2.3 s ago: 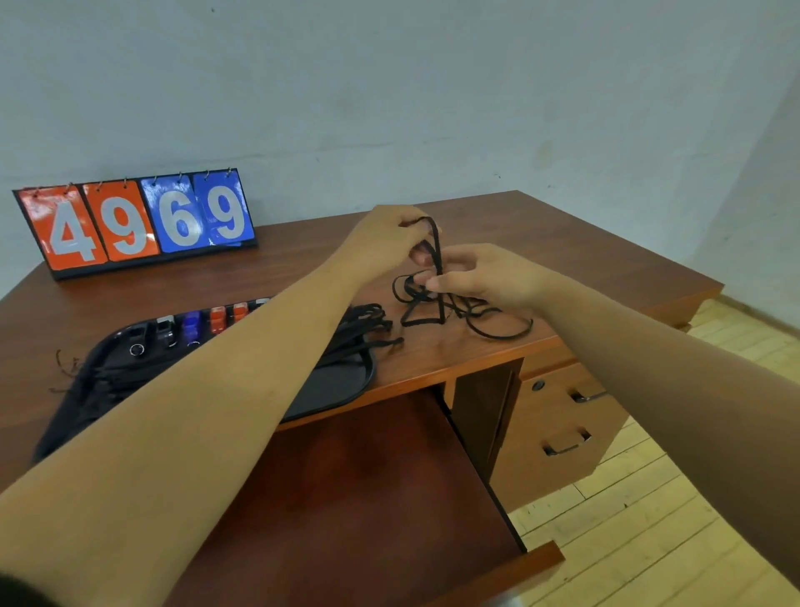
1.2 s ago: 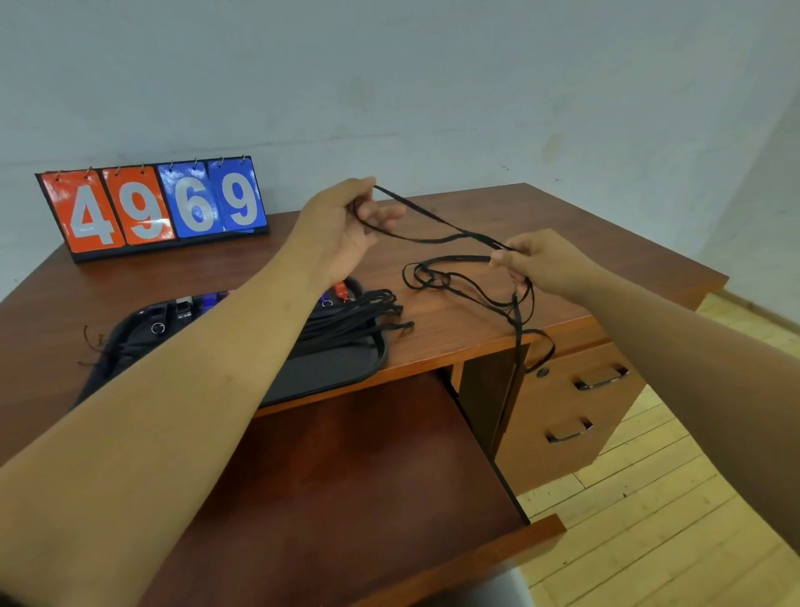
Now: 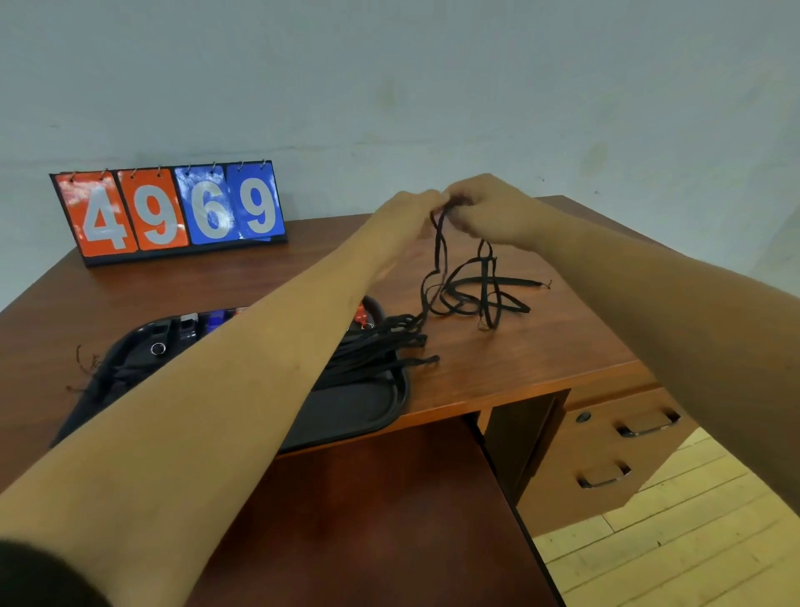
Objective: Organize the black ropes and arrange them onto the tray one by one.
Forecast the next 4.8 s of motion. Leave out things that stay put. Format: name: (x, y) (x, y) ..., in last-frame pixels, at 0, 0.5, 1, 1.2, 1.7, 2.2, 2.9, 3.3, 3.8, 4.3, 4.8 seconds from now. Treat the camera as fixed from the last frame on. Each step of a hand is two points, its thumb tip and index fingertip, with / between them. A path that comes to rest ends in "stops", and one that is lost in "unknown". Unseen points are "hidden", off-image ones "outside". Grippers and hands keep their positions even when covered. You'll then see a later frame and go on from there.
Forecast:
black rope: (439, 244) (423, 236) (386, 217) (376, 217) (383, 257) (357, 260) (343, 428) (344, 433) (312, 434) (274, 373) (253, 384)
black rope: (488, 278) (514, 300) (491, 270) (493, 280) (535, 318) stops
left hand: (445, 204)/(447, 216) (408, 217)/(412, 235) (360, 198)/(365, 221) (348, 192)/(355, 208) (406, 176)/(419, 197) (362, 236)/(379, 256) (356, 346)/(367, 357) (311, 319)/(324, 321) (285, 335)/(291, 334) (103, 345)/(104, 349) (84, 414)/(94, 403)
right hand: (456, 214)/(441, 223) (469, 264)/(480, 280) (486, 280)/(499, 301) (511, 281)/(513, 307) (457, 249)/(464, 217) (407, 241)/(400, 267) (350, 363)/(372, 399) (348, 374)/(346, 404) (298, 371)/(288, 360) (350, 354)/(338, 374) (382, 367)/(378, 366)

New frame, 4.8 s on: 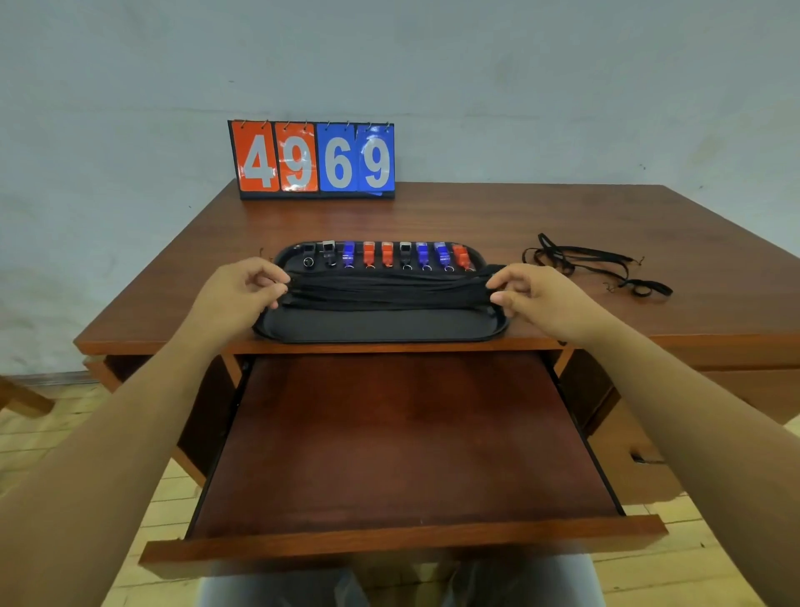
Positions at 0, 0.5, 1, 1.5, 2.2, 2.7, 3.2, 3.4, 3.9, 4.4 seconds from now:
black rope: (394, 289) (393, 308) (391, 309) hidden hidden hidden hidden hidden hidden hidden
black rope: (628, 282) (628, 282) (628, 282) (629, 277) (630, 271) (635, 238) (617, 198) (556, 202) (428, 273) (395, 312)
left hand: (280, 288)/(288, 282) (281, 304)/(285, 308) (269, 302)/(277, 293) (448, 260)/(454, 255) (604, 266)/(598, 256) (621, 224)/(617, 239) (545, 138)/(543, 160) (466, 163)/(470, 180) (319, 244)/(328, 258) (287, 309)/(295, 307)
right hand: (494, 293)/(488, 294) (500, 305)/(498, 309) (500, 300)/(496, 301) (594, 277)/(589, 280) (632, 278)/(629, 284) (624, 257)/(628, 235) (617, 223)/(607, 243) (599, 225)/(589, 248) (501, 280)/(500, 302) (496, 309)/(501, 318)

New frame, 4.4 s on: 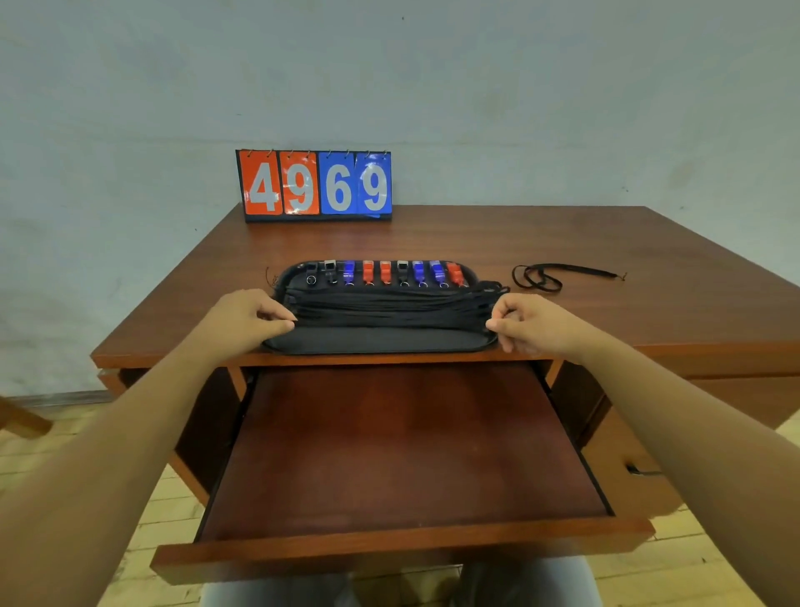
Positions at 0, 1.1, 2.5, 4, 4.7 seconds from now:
black rope: (552, 272) (552, 272) (568, 254) (602, 212) (551, 261)
left hand: (292, 323)/(299, 321) (291, 326)/(289, 318) (541, 236)/(538, 248) (596, 238)/(562, 239) (547, 245)/(552, 242)
right hand: (488, 321)/(492, 330) (495, 318)/(490, 314) (585, 264)/(577, 274) (605, 153)/(585, 168) (568, 225)/(559, 205)

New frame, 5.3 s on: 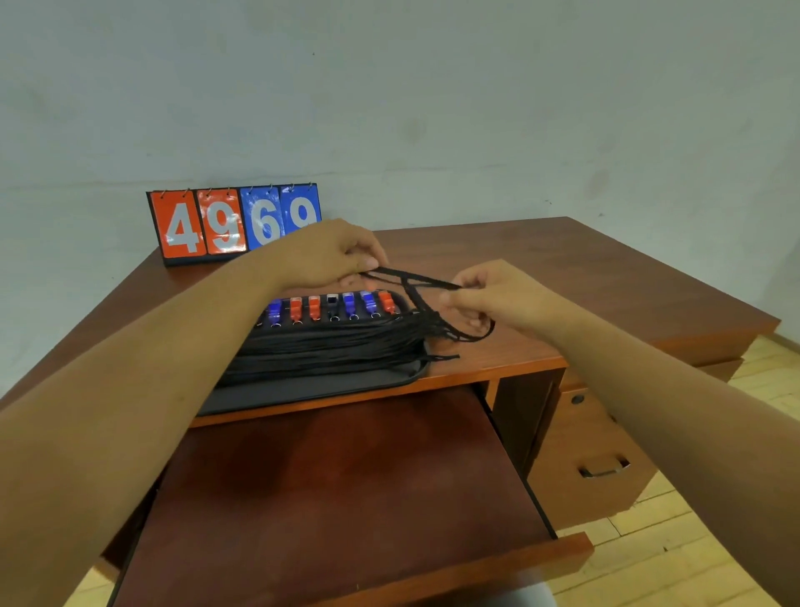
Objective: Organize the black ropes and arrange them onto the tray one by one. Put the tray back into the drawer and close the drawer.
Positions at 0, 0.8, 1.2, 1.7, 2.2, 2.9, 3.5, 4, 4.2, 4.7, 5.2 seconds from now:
black rope: (428, 288) (390, 311) (326, 344) (312, 369) (316, 379) (315, 380) hidden hidden hidden hidden hidden
black tray with whistles: (306, 353) (306, 353) (306, 353) (306, 353) (306, 353) (306, 353) (306, 353) (308, 349) (305, 349) (305, 353) (323, 416)
left hand: (377, 259)/(389, 267) (329, 288)/(316, 308) (227, 336)/(229, 354) (175, 366)/(182, 371) (188, 391)/(199, 388) (183, 388)/(188, 397) (166, 344)/(163, 346) (184, 332)/(183, 357) (182, 334)/(183, 360) (175, 340)/(175, 363) (161, 399)/(167, 430)
right hand: (441, 299)/(447, 310) (388, 307)/(386, 328) (387, 334)/(389, 356) (409, 344)/(413, 362) (425, 357)/(426, 360) (426, 353)/(431, 356) (451, 304)/(449, 318) (427, 309)/(432, 332) (420, 313)/(426, 333) (430, 325)/(429, 341) (475, 371)/(473, 397)

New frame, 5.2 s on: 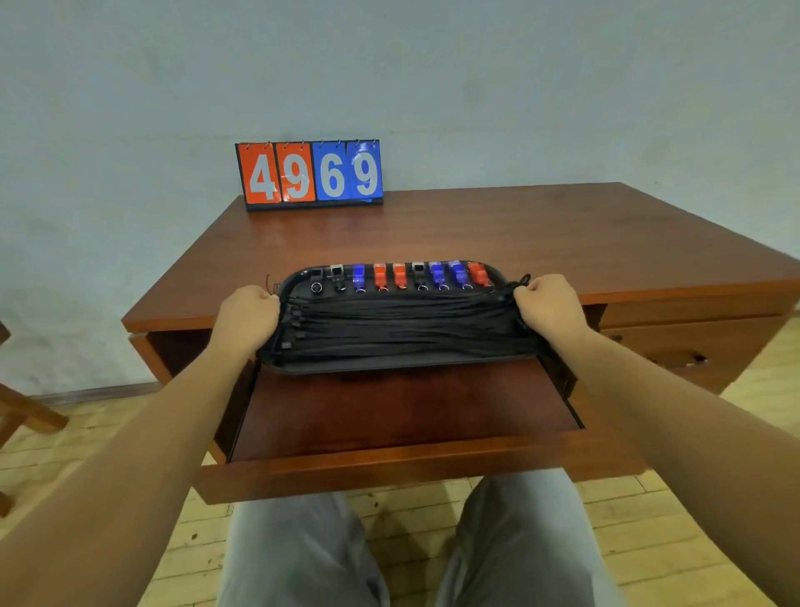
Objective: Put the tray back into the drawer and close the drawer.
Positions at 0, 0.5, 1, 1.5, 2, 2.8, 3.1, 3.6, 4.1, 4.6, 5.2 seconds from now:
black tray with whistles: (395, 318) (410, 380) (419, 399) (400, 381) (392, 372) (397, 371) (397, 371) (397, 371) (397, 371) (390, 341) hidden
wooden sliding drawer: (402, 407) (402, 407) (402, 407) (402, 407) (402, 407) (402, 407) (402, 407) (402, 407) (412, 414) (406, 388) (403, 361)
left hand: (271, 293)/(274, 319) (270, 348)/(273, 378) (289, 375)/(295, 390) (287, 359)/(283, 377) (288, 349)/(283, 359) (358, 408)/(358, 397) (355, 403)/(353, 400) (352, 411)/(354, 409) (317, 463)/(347, 459) (297, 409)/(346, 410) (307, 352)/(334, 370)
right hand: (526, 291)/(523, 311) (551, 345)/(549, 368) (545, 365)/(544, 389) (504, 350)/(511, 371) (492, 342)/(496, 356) (505, 399)/(495, 390) (516, 380)/(505, 374) (455, 421)/(451, 435) (502, 440)/(459, 449) (486, 396)/(450, 414) (462, 340)/(434, 361)

